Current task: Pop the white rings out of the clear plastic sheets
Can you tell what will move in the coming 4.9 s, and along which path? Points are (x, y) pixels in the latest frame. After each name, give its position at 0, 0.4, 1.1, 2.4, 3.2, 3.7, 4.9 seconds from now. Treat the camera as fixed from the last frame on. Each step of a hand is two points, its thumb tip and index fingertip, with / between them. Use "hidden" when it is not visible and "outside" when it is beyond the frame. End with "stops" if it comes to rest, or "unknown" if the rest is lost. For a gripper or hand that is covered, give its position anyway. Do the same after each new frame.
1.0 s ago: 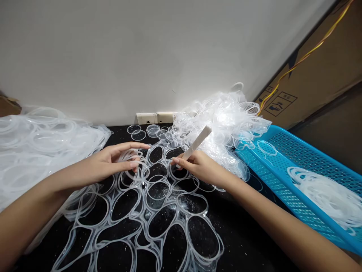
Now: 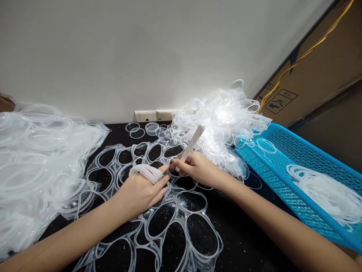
white-handled craft knife: (190, 147) (187, 150) (182, 192) hidden hidden hidden hidden
punched-out plastic sheet with empty holes: (144, 214) (144, 214) (144, 214) (144, 214) (144, 214) (153, 215) hidden
left hand: (165, 188)/(169, 176) (164, 189)/(169, 176) (159, 190)/(168, 175) (355, 153)/(343, 143) (224, 192)/(226, 163) (171, 163)/(165, 164) outside/(8, 180)
right hand: (173, 161)/(176, 173) (172, 162)/(177, 176) (173, 170)/(167, 164) unknown

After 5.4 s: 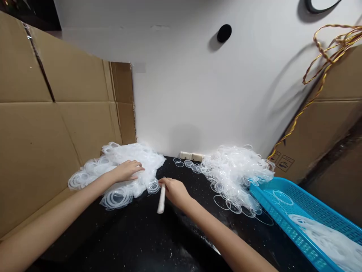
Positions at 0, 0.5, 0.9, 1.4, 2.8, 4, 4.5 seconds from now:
white-handled craft knife: (162, 197) (164, 175) (182, 116) (252, 58) outside (250, 257) (254, 239)
clear plastic sheet with white rings: (129, 172) (133, 169) (143, 143) (218, 175) (215, 213) (187, 195) (187, 196)
left hand: (138, 176)/(143, 172) (140, 154)/(137, 155) (145, 104)/(141, 107) (220, 110)/(212, 87) (157, 86)/(150, 93) (188, 231)/(195, 223) (199, 234)/(207, 225)
right hand: (161, 184)/(159, 184) (159, 162)/(159, 165) (181, 101)/(176, 107) (241, 30)/(234, 44) (352, 70)/(326, 86) (221, 230)/(218, 229) (225, 218)/(219, 215)

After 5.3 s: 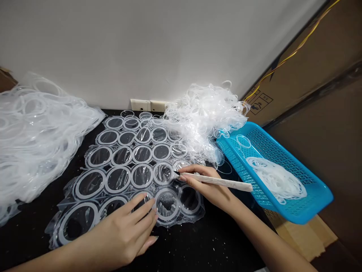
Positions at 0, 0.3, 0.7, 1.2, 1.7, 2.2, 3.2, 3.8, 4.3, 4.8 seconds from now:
white-handled craft knife: (214, 181) (208, 181) (201, 185) (201, 191) (210, 196) (220, 186) (221, 190) (210, 188) (212, 189) (220, 190)
clear plastic sheet with white rings: (136, 169) (136, 169) (136, 169) (136, 169) (136, 169) (141, 158) (139, 157) stops
left hand: (157, 234)/(160, 219) (164, 246)/(163, 220) (161, 240)/(162, 215) (161, 235)/(161, 215) (154, 213)/(158, 203) (155, 177)/(158, 184) (156, 180)/(155, 175) (159, 190)/(160, 173) (158, 187)/(161, 169) unknown
right hand: (182, 177)/(177, 173) (178, 182)/(173, 182) (174, 188)/(172, 195) (173, 193)/(169, 198) (178, 191)/(170, 188) (188, 177)/(178, 174) (187, 172)/(178, 169) (188, 171)/(180, 168) (189, 173)/(182, 169) (197, 170)/(188, 166)

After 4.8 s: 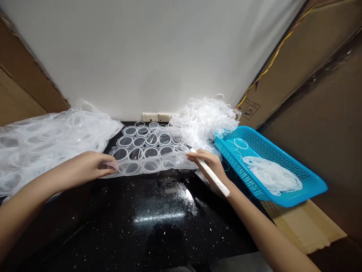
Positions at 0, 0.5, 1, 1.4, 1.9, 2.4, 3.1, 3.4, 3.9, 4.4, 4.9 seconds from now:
white-handled craft knife: (210, 172) hidden (223, 93) (186, 125) (215, 159) (211, 205) (205, 243) (226, 173) (185, 213) (180, 249) (184, 217)
clear plastic sheet with white rings: (148, 153) (130, 87) (142, 171) (145, 172) (144, 171) (140, 170) stops
thin-rimmed clear plastic disc: hidden hidden hidden (185, 198) (185, 198) (185, 198) (185, 198) (217, 149) hidden hidden hidden

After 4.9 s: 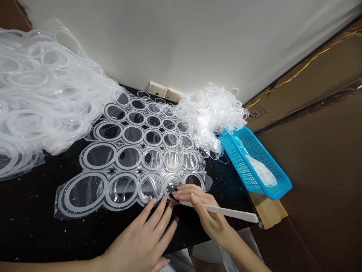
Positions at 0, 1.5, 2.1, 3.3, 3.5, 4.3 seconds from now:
white-handled craft knife: (218, 210) (218, 226) (220, 167) (171, 254) (176, 245) (154, 193)
thin-rimmed clear plastic disc: (173, 186) (173, 186) (204, 143) hidden hidden hidden
left hand: (177, 259)/(177, 219) (176, 260)/(176, 217) (175, 260)/(177, 217) (156, 260)/(160, 229) (156, 260)/(160, 228) (138, 253)/(147, 223)
right hand: (190, 196)/(173, 199) (181, 208)/(172, 200) (205, 152)/(200, 145) (148, 215)/(141, 203) (150, 205)/(145, 190) (126, 188)/(117, 201)

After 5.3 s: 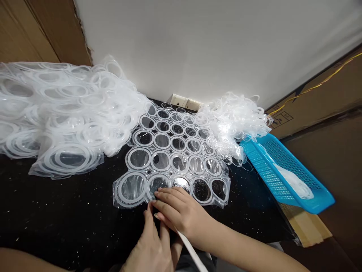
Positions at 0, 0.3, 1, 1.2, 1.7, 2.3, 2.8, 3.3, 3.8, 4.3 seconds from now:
white-handled craft knife: (189, 248) (208, 183) (171, 188) (169, 188) (172, 209) (165, 200) (167, 234) (167, 188) (170, 213) (177, 153)
thin-rimmed clear plastic disc: (158, 187) (189, 150) hidden hidden hidden hidden hidden hidden hidden hidden
left hand: (176, 242)/(176, 227) (182, 244)/(186, 221) (141, 245)/(149, 215) (141, 245)/(149, 216) (145, 245)/(151, 218) (146, 244)/(150, 216) (143, 244)/(143, 217) (145, 242)/(142, 210) (140, 243)/(141, 213) (139, 211)/(140, 186)
right hand: (157, 215)/(151, 202) (187, 162)/(180, 154) (142, 192)/(141, 206) (140, 197)/(134, 205) (135, 213)/(130, 204) (133, 209)/(126, 203) (130, 218)/(124, 199) (134, 187)/(127, 183) (135, 204)/(128, 190) (153, 153)/(142, 163)

